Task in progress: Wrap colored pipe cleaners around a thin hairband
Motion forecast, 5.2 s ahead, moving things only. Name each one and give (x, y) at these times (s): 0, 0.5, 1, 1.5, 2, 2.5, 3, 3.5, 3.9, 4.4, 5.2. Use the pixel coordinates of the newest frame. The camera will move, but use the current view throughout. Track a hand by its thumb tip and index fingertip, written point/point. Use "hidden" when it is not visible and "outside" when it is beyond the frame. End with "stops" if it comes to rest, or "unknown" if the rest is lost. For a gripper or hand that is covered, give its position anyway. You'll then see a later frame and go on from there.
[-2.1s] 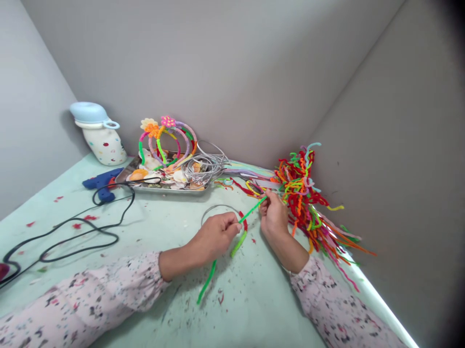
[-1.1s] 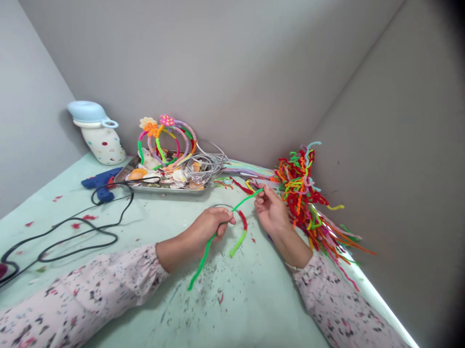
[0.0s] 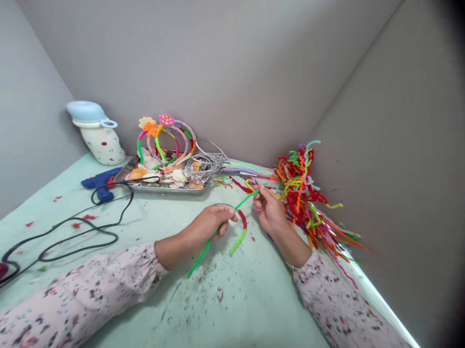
green pipe cleaner: (226, 219) (249, 213) (254, 190) (258, 189) (253, 187) (259, 185) (264, 184) (254, 180) (257, 182) (252, 184) (253, 185)
left hand: (237, 212)/(237, 223) (241, 224)/(235, 235) (235, 213)/(237, 221) (240, 216)/(235, 225) (236, 215)/(234, 222) (233, 212)/(233, 218) (232, 212)/(230, 226) (232, 217)/(228, 225) (232, 212)/(235, 218) (233, 219)/(230, 224) (240, 215)/(235, 223)
right hand: (261, 185)/(256, 188) (268, 182)/(270, 192) (265, 182)/(259, 190) (258, 184)/(257, 191) (246, 193)/(241, 200) (250, 191)/(244, 197) (236, 201)/(240, 212) (236, 200)/(242, 213) (238, 199)/(239, 209) (237, 201)/(241, 214) (240, 199)/(238, 208)

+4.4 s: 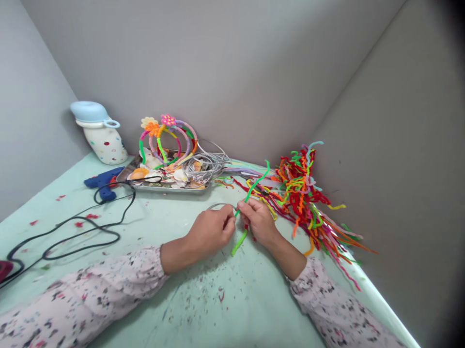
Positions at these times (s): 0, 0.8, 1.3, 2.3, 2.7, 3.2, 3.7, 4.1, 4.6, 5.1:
green pipe cleaner: (254, 185) (255, 186) (257, 183) (263, 180) (240, 178) (256, 170) (258, 173) (249, 178) (256, 177) (284, 187)
thin metal hairband with red and lime wrapping: (246, 227) (246, 227) (246, 227) (246, 227) (242, 216) (257, 203) (245, 201) (233, 207) (229, 207) (220, 198)
left hand: (235, 220)/(232, 225) (241, 217)/(237, 224) (238, 216)/(236, 225) (230, 211)/(229, 215) (222, 203)/(221, 206) (207, 189)/(208, 188) (222, 199)/(227, 200) (236, 209)/(235, 208) (235, 213)/(235, 208) (227, 202)/(226, 201)
right hand: (239, 202)/(243, 215) (242, 200)/(239, 209) (241, 201)/(240, 210) (250, 194)/(246, 203) (242, 203)/(246, 208) (255, 193)/(257, 197) (250, 194)/(253, 196) (238, 201)/(238, 204) (240, 200)/(240, 202) (252, 195)/(245, 199)

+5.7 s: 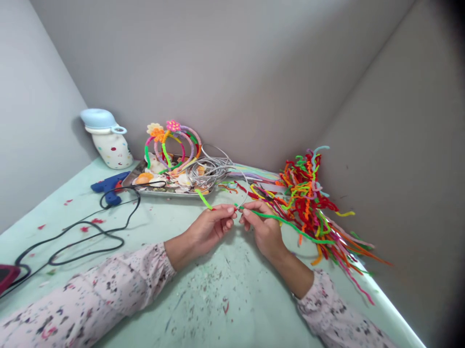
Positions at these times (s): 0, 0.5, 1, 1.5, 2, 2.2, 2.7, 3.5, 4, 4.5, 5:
green pipe cleaner: (284, 221) (284, 231) (269, 257) (273, 274) (270, 275) (270, 275) (271, 272) (272, 272) (272, 273) (271, 275) (271, 278)
right hand: (244, 210)/(245, 209) (240, 216)/(242, 214) (245, 217)/(243, 209) (237, 212)/(236, 215) (236, 213)/(234, 214) (236, 214)/(233, 215) (240, 208)/(237, 216) (242, 208)/(240, 213) (239, 213)/(238, 215) stops

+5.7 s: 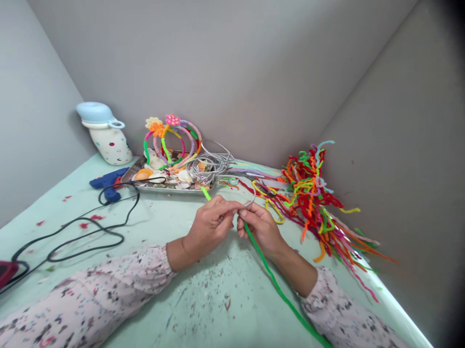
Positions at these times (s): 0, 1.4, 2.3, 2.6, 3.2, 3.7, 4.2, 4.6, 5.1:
left hand: (232, 211)/(244, 208) (242, 209)/(236, 218) (241, 210)/(244, 213) (241, 210)/(243, 213) (242, 212)/(242, 215) (241, 213)/(243, 212) (245, 210)/(245, 211) (246, 204)/(240, 215) (249, 210)/(243, 217)
right hand: (240, 212)/(240, 215) (239, 215)/(241, 217) (245, 213)/(244, 207) (245, 213)/(244, 206) (245, 215)/(245, 210) (245, 215)/(245, 211) stops

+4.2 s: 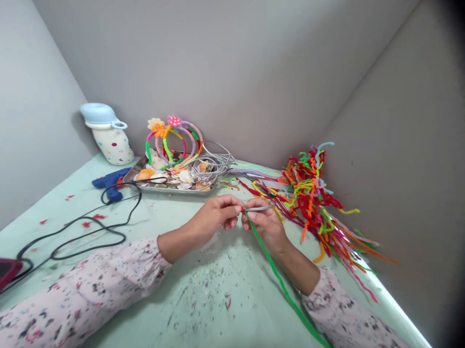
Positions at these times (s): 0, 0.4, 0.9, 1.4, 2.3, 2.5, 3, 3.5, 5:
green pipe cleaner: (278, 276) (279, 274) (281, 276) (282, 275) (248, 280) (262, 279) (262, 278) (261, 277) (253, 279)
left hand: (246, 210)/(245, 212) (247, 204)/(241, 215) (250, 210)/(244, 217) (249, 209)/(243, 217) (241, 207)/(241, 213) (240, 208)/(242, 212) (238, 209)/(241, 213) (235, 203)/(239, 208) (237, 208)/(240, 213)
right hand: (249, 214)/(248, 208) (249, 211)/(248, 210) (248, 210)/(249, 211) (248, 208)/(250, 212) (246, 208)/(245, 219) (247, 208)/(247, 218) (246, 208)/(248, 219) (250, 211)/(248, 215) (246, 215)/(240, 212)

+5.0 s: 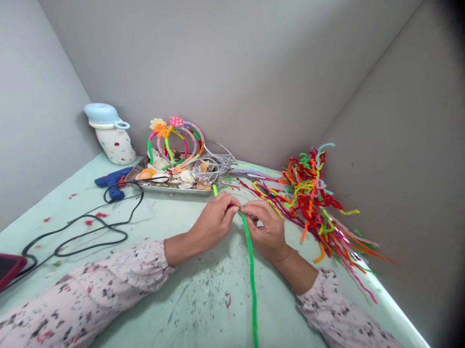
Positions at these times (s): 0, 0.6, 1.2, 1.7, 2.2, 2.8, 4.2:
green pipe cleaner: (253, 278) (255, 280) (261, 282) (321, 256) (320, 268) (323, 230) (314, 222)

